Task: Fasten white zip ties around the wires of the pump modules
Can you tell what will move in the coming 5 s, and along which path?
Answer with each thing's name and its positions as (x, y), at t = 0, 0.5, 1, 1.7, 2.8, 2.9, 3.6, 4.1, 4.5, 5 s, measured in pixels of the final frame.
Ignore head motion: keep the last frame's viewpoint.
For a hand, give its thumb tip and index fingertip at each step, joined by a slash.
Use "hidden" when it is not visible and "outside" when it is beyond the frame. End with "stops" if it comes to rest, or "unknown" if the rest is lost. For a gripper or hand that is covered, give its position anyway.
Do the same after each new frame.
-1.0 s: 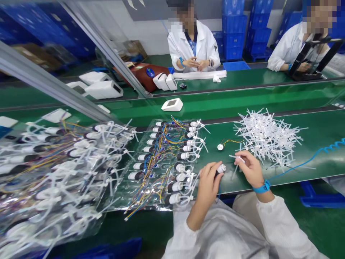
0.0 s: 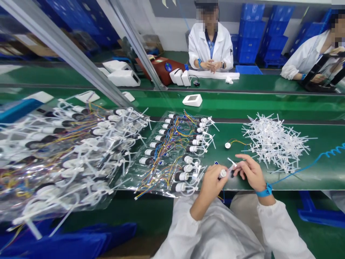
white connector with translucent tubes: (234, 165) (227, 162) (233, 162) (241, 161) (242, 168) (242, 168) (243, 169) stops
left hand: (226, 171)/(227, 174) (222, 168)/(223, 172) (226, 171)/(227, 170) (227, 171)/(225, 166) (231, 174)/(229, 171) (231, 174)/(229, 172) (232, 177)/(228, 177) (232, 178)/(227, 181) (232, 177)/(223, 183) (233, 177)/(223, 183)
right hand: (239, 162)/(234, 161) (226, 174)/(222, 166) unknown

